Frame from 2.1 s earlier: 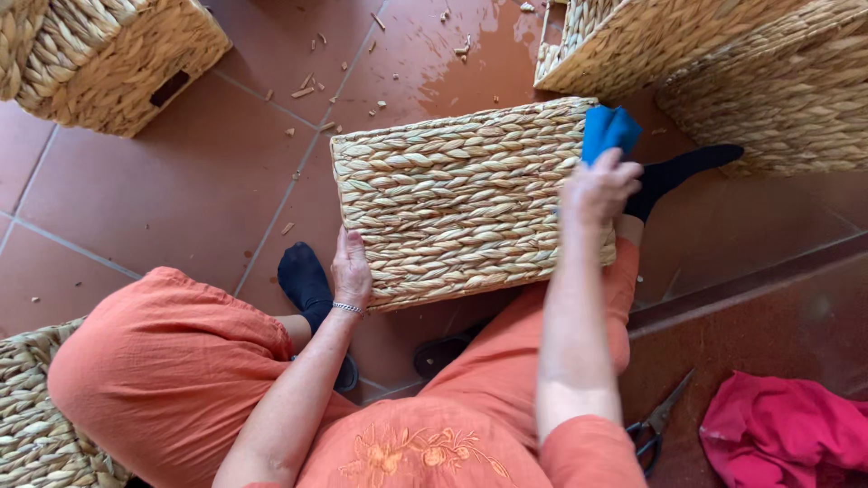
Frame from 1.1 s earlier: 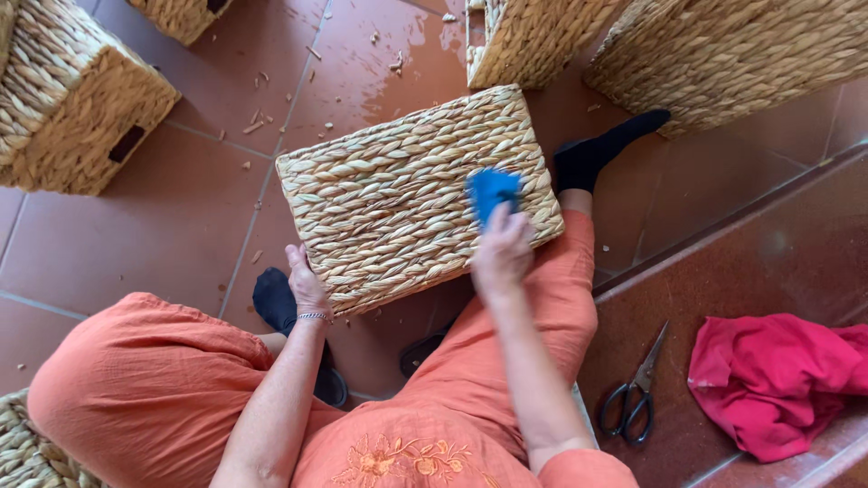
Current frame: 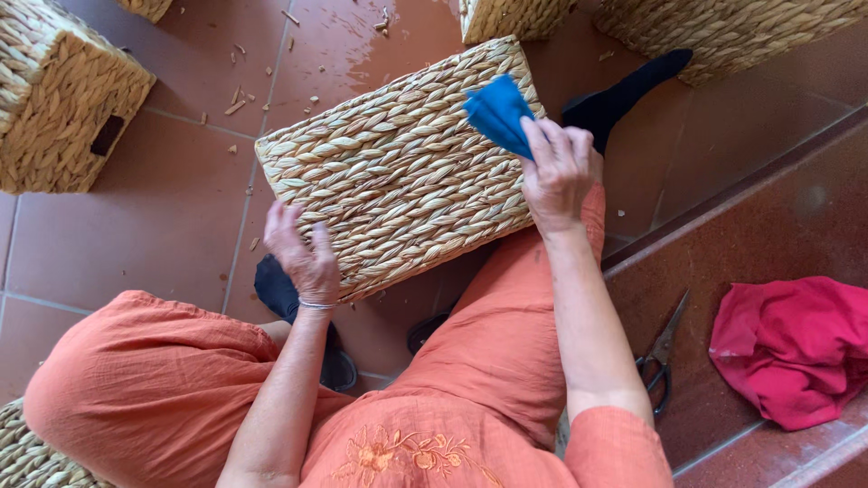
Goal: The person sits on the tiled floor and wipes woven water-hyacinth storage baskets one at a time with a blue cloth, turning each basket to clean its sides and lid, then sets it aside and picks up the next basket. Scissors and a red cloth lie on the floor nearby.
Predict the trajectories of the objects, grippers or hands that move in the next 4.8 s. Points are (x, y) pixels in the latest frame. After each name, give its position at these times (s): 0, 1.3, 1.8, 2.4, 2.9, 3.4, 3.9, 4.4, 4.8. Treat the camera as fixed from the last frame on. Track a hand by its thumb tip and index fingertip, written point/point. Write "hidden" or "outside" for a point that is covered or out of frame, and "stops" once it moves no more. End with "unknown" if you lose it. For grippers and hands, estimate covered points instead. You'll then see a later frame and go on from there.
woven water-hyacinth basket: (403, 165) (406, 174) (413, 181) (418, 185) (421, 183) (433, 185) (422, 179) (433, 176) (392, 134)
blue cloth: (500, 115) (513, 155) (513, 155) (513, 155) (513, 155) (513, 155) (513, 155) (482, 129) (472, 58)
black-handled scissors: (660, 355) (660, 367) (561, 281) (535, 253) (534, 252) (676, 286) (663, 348) hidden hidden
left hand: (318, 225)/(299, 206) (453, 216)/(463, 208) (456, 214)/(469, 206) (460, 218)/(470, 212) (459, 209)/(476, 207) (304, 136)/(301, 134) (275, 189)/(292, 193) (300, 197)/(291, 188) (280, 184)/(280, 177)
right hand: (522, 152)/(525, 118) (644, 380)/(671, 377) (563, 315)/(579, 274) (530, 283)/(536, 241) (540, 274)/(542, 241) (654, 304)/(685, 293) (656, 356)/(678, 347) (501, 155)/(515, 113) (447, 72)/(463, 51)

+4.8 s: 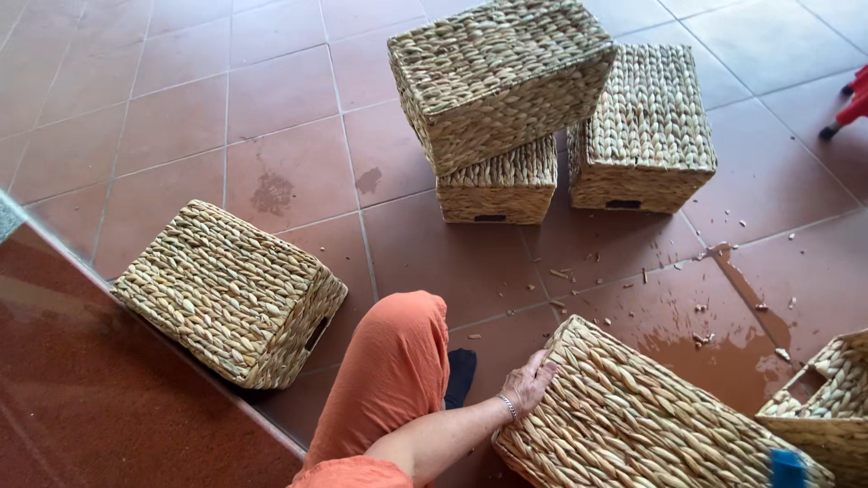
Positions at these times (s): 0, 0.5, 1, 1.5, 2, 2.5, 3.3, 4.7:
woven water-hyacinth basket: (651, 420) (663, 411) (658, 453) (661, 469) (664, 460) (649, 473) (629, 476) (630, 487)
blue cloth: (788, 469) (538, 358) outside (563, 435) (645, 444) (716, 435) (656, 423) outside
left hand: (555, 357)/(551, 346) (537, 337)/(556, 354) (553, 357)/(550, 352) (553, 356)/(562, 362) (529, 346)/(563, 359) (542, 360)/(561, 370) (535, 352)/(548, 364) (510, 418)/(507, 387)
right hand: (745, 443)/(775, 447) (525, 388)/(546, 368) outside (563, 482)/(585, 450) (613, 461)/(626, 462) (717, 465)/(747, 460) (655, 464)/(682, 446) outside

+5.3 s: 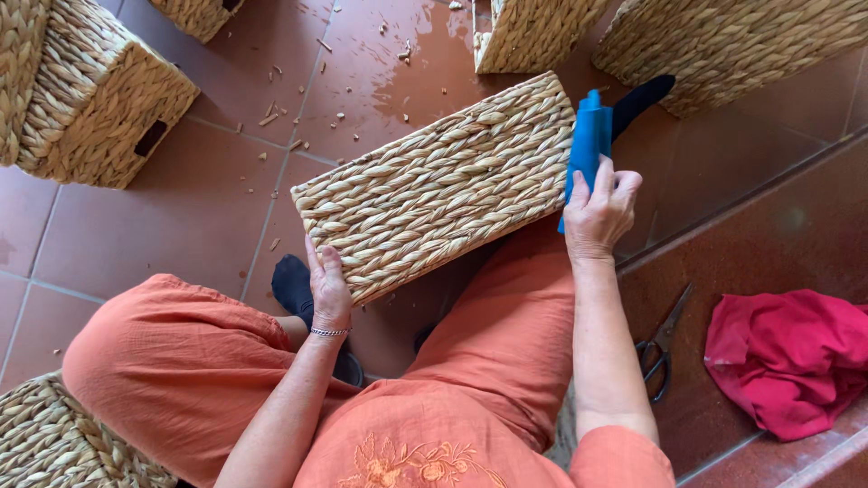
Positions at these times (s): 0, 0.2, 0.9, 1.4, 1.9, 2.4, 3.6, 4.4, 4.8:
blue cloth: (589, 146) (534, 162) (569, 145) (546, 144) stops
black-handled scissors: (660, 346) (660, 346) (660, 346) (660, 346) (654, 346) (655, 357) (564, 265) (640, 357) (635, 354)
left hand: (327, 245)/(310, 226) (313, 250)/(310, 229) (344, 239)/(309, 209) (465, 225)/(465, 218) (464, 207)/(459, 205) (477, 204)/(476, 205) (473, 139)/(471, 138) (303, 212)/(269, 187) (311, 238)/(326, 223)
right hand: (573, 170)/(599, 155) (516, 204)/(534, 188) (560, 176)/(583, 149) (598, 218)/(614, 203) (622, 372)/(640, 367) (637, 370)/(663, 371) (548, 293)/(573, 261) (623, 360)/(649, 350) (545, 191)/(587, 137)

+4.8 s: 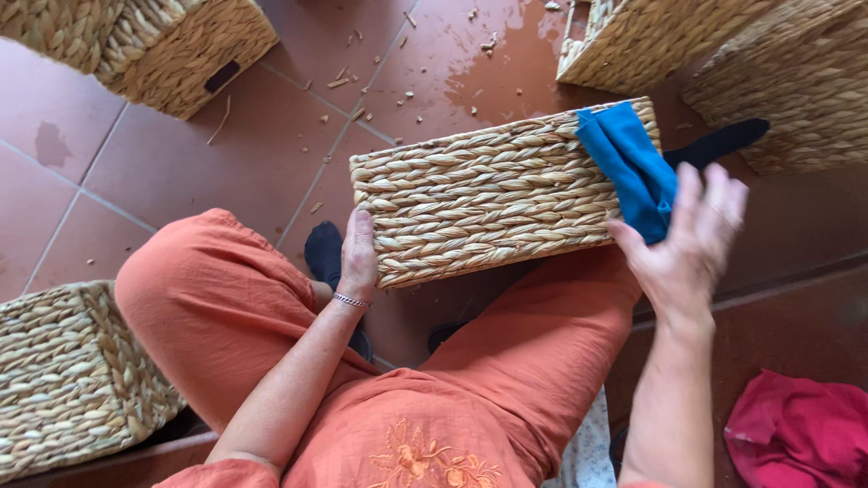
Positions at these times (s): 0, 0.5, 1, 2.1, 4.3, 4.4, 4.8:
woven water-hyacinth basket: (505, 192) (504, 186) (498, 200) (509, 195) (507, 182) (509, 185) (474, 200)
blue cloth: (629, 168) (348, 224) (663, 137) (376, 197) hidden (740, 321) (690, 363)
black-handled scissors: (667, 419) (683, 426) (683, 426) (683, 426) hidden hidden hidden
left hand: (361, 217)/(377, 204) (371, 240)/(373, 226) (364, 222)/(369, 204) (354, 234)/(366, 220) (400, 248)/(364, 206) (412, 272)/(364, 220) (396, 305)/(376, 264)
right hand: (616, 228)/(681, 184) (379, 265)/(371, 234) (648, 173)/(678, 155) (408, 246)/(405, 212) unknown

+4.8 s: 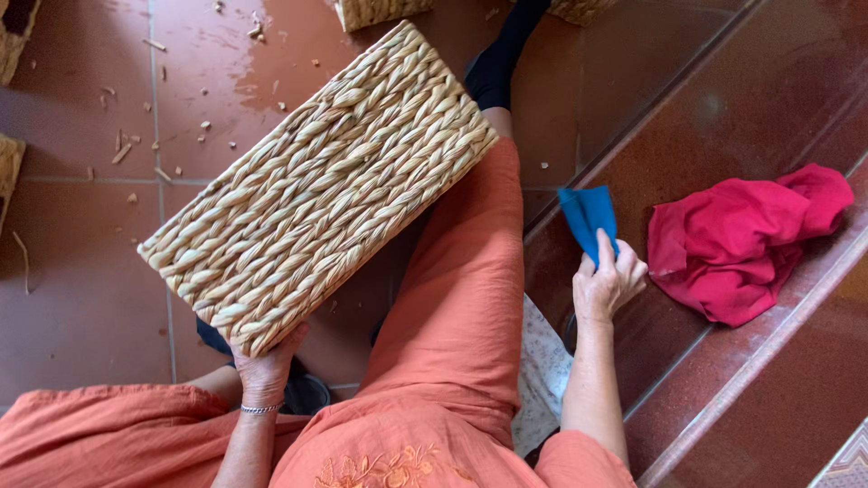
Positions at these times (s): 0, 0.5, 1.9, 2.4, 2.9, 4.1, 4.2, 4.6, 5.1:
woven water-hyacinth basket: (320, 187) (355, 178) outside outside outside stops
left hand: (307, 325)/(264, 299) (302, 291)/(277, 269) unknown
right hand: (588, 254)/(601, 233) (470, 176)/(480, 116) outside outside outside (355, 140)/(349, 139) (370, 151)/(365, 151) (349, 191)/(348, 188) (337, 212)/(334, 209)

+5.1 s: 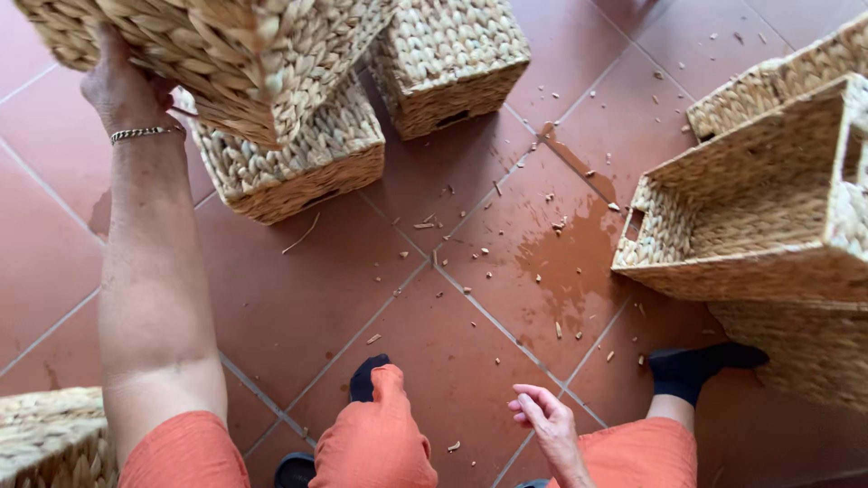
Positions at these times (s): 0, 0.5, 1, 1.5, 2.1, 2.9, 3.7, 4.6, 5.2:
woven water-hyacinth basket: (224, 47) (430, 147) (592, 401) (621, 452) (622, 453) (638, 462) (633, 469) (634, 472) (632, 462)
blue cloth: hidden outside outside outside outside (534, 482) (526, 473) (635, 466) outside
left hand: outside/(127, 6) (351, 33)/(338, 26) (523, 314)/(513, 309) (422, 343)/(447, 334) (454, 393)/(427, 357) (465, 382)/(462, 397) (457, 383)/(456, 399) (454, 386)/(454, 400) (444, 382)/(441, 402)
right hand: (526, 398)/(519, 389) (527, 427)/(519, 417) (656, 441)/(633, 413) (663, 460)/(708, 453) outside outside outside/(544, 484) outside/(639, 480) outside

